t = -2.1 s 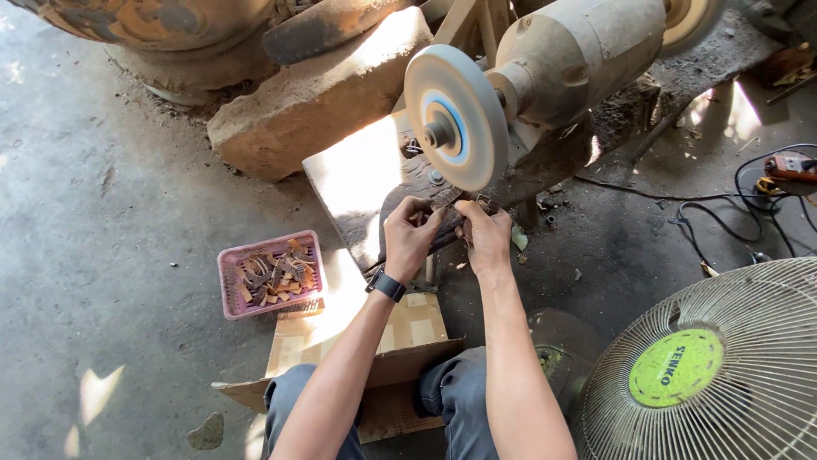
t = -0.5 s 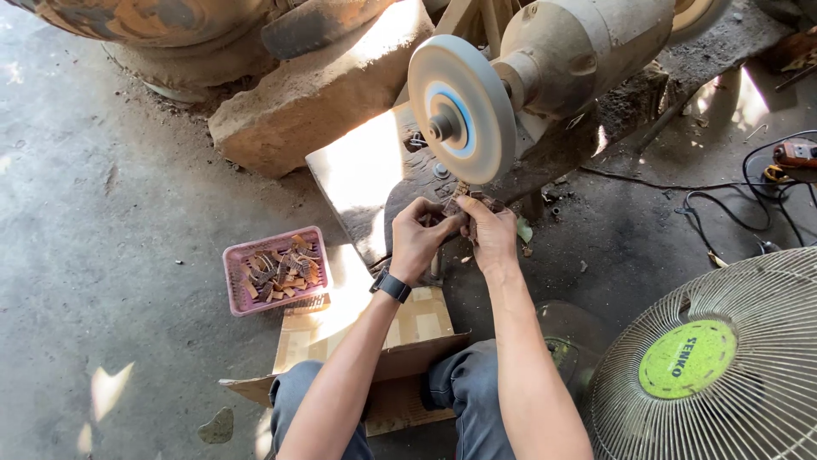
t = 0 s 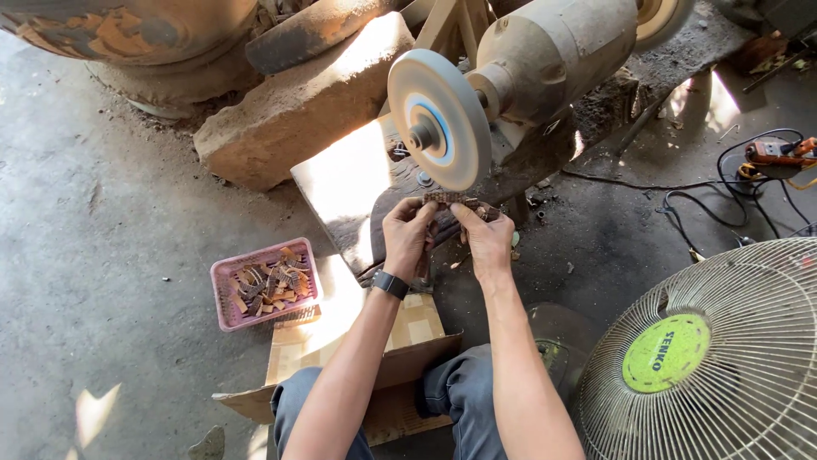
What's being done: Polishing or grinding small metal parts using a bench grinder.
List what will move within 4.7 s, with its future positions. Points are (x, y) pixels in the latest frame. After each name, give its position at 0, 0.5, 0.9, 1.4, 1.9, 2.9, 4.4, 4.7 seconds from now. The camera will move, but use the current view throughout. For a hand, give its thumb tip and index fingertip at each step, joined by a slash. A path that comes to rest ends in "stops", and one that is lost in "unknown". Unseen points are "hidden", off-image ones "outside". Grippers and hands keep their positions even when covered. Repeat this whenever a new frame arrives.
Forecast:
small curved brown metal piece: hidden hidden hidden hidden hidden (236, 336) (422, 184) (438, 193)
left hand: (432, 203)/(433, 205) (426, 203)/(423, 212) (441, 204)/(434, 209) (436, 204)/(427, 213) (430, 216)/(422, 221) (185, 290)/(197, 295) (414, 191)/(417, 195) (432, 191)/(433, 195)
right hand: (455, 207)/(461, 207) (446, 193)/(450, 189) (454, 202)/(456, 197) (450, 205)/(453, 201) (434, 207)/(435, 201) (258, 301)/(263, 296) (437, 187)/(436, 180) (454, 182)/(453, 177)

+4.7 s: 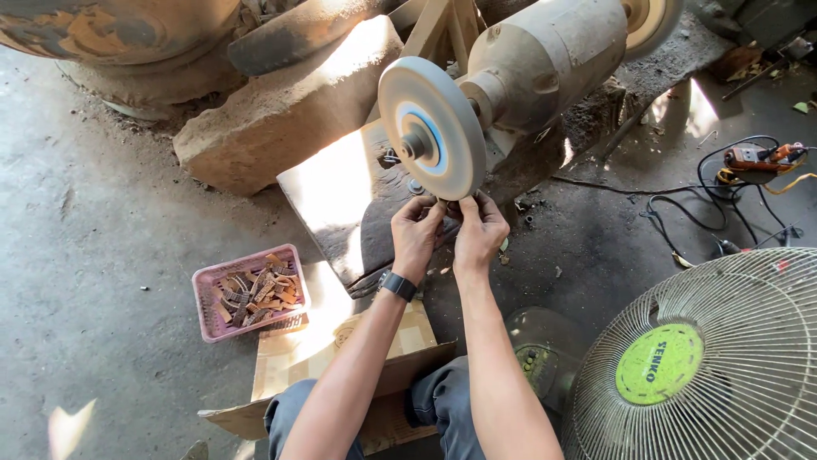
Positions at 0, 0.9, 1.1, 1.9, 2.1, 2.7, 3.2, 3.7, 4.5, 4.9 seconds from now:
small curved brown metal piece: (447, 203) (447, 207) (441, 203) (426, 210) (434, 207) (426, 200) (450, 205) (446, 208) hidden hidden
left hand: (440, 202)/(441, 206) (442, 204)/(441, 208) (436, 214)/(430, 216) (425, 220)/(421, 207) (422, 213)/(424, 212) (421, 209)/(419, 212) (446, 206)/(444, 208) (444, 207)/(436, 212) (414, 212)/(411, 227) (440, 208)/(442, 212)
right hand: (465, 192)/(463, 187) (457, 198)/(452, 187) (453, 209)/(445, 195) (437, 217)/(431, 203) (442, 214)/(441, 203) (440, 201)/(436, 198) (459, 199)/(454, 189) (458, 201)/(451, 192) (417, 241)/(418, 242) (462, 207)/(463, 204)

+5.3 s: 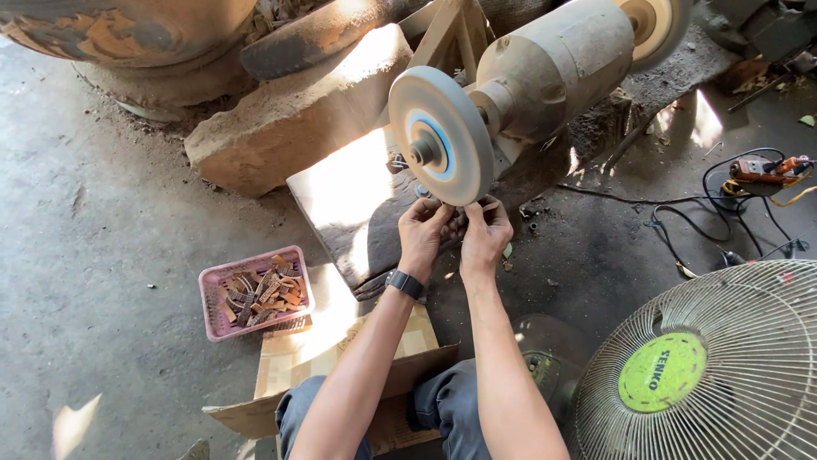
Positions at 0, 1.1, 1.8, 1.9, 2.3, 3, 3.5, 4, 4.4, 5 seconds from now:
small curved brown metal piece: (457, 208) (443, 200) (434, 207) (431, 208) (455, 200) (434, 204) (432, 203) (409, 199) (287, 271) hidden
left hand: (448, 203)/(446, 208) (443, 210)/(431, 218) (432, 222)/(419, 207) (423, 214)/(422, 202) (446, 203)/(447, 203) (429, 214)/(422, 214) (431, 211)/(422, 215) (404, 215)/(395, 216) (252, 302)/(245, 291) outside
right hand: (470, 197)/(471, 200) (457, 204)/(450, 202) (436, 213)/(434, 206) (431, 218)/(429, 215) (473, 198)/(473, 194) (452, 199)/(449, 202) (449, 203)/(444, 202) (416, 203)/(415, 205) (283, 278)/(285, 274) (231, 307)/(220, 273)

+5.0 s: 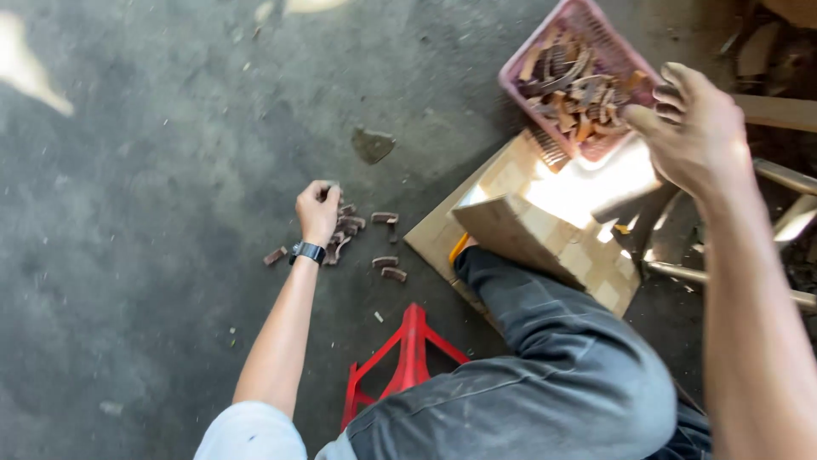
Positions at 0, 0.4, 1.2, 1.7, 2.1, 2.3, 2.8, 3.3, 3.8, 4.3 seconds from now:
handful of curved brown metal pieces: (342, 230) (342, 230) (375, 210) (393, 250) hidden hidden outside outside outside outside
left hand: (335, 186)/(336, 187) (369, 243)/(343, 216) (381, 223)/(375, 214) (402, 206)/(400, 191) (695, 312)/(731, 294) outside outside (788, 367)/(772, 369) (792, 375)/(799, 425) (789, 372)/(793, 401)
right hand: (626, 121)/(672, 71) (500, 253)/(496, 187) (469, 237)/(471, 185) (418, 258)/(453, 175) (810, 417)/outside outside outside outside outside outside

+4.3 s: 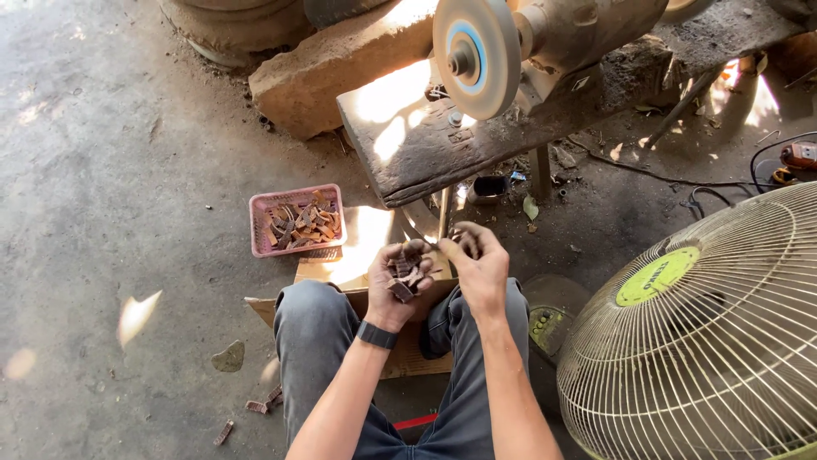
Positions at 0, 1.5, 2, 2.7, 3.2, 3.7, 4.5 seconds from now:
handful of curved brown metal pieces: (406, 275) (385, 211) (403, 219) (422, 227) (439, 227) (449, 194) (466, 166)
small curved brown metal piece: hidden hidden hidden hidden hidden (492, 162) (479, 148)
left hand: (400, 242)/(416, 248) (384, 184)/(399, 191) unknown
right hand: (446, 242)/(456, 227) (555, 229)/(558, 239) (525, 274)/(534, 275) (518, 232)/(516, 242) (453, 211)/(458, 208) (496, 160)/(494, 156) (492, 143)/(495, 140)

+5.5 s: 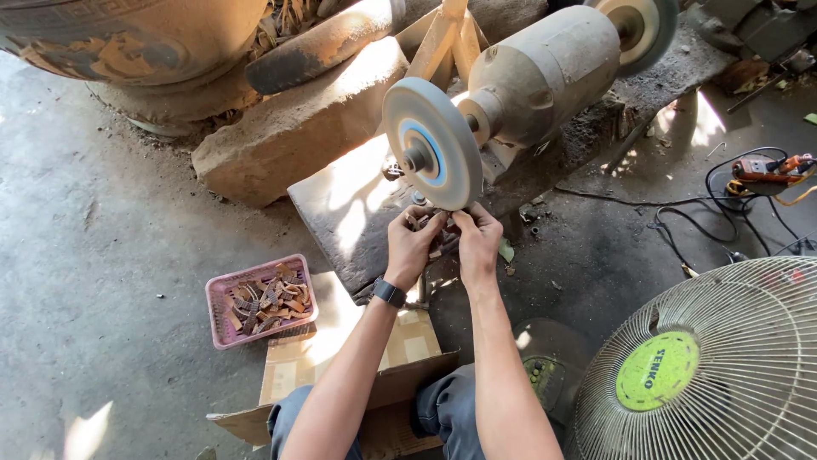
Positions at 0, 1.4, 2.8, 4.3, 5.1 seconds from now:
handful of curved brown metal pieces: (437, 238) (414, 245) (427, 241) (418, 253) (433, 241)
left hand: (440, 213)/(437, 214) (430, 234)/(424, 230) (433, 219)/(430, 216) (430, 236)/(428, 238) (426, 219)/(430, 218)
right hand: (455, 209)/(448, 197) (444, 216)/(439, 210) (449, 212)/(442, 202) (452, 216)/(452, 219) (448, 213)/(448, 220)

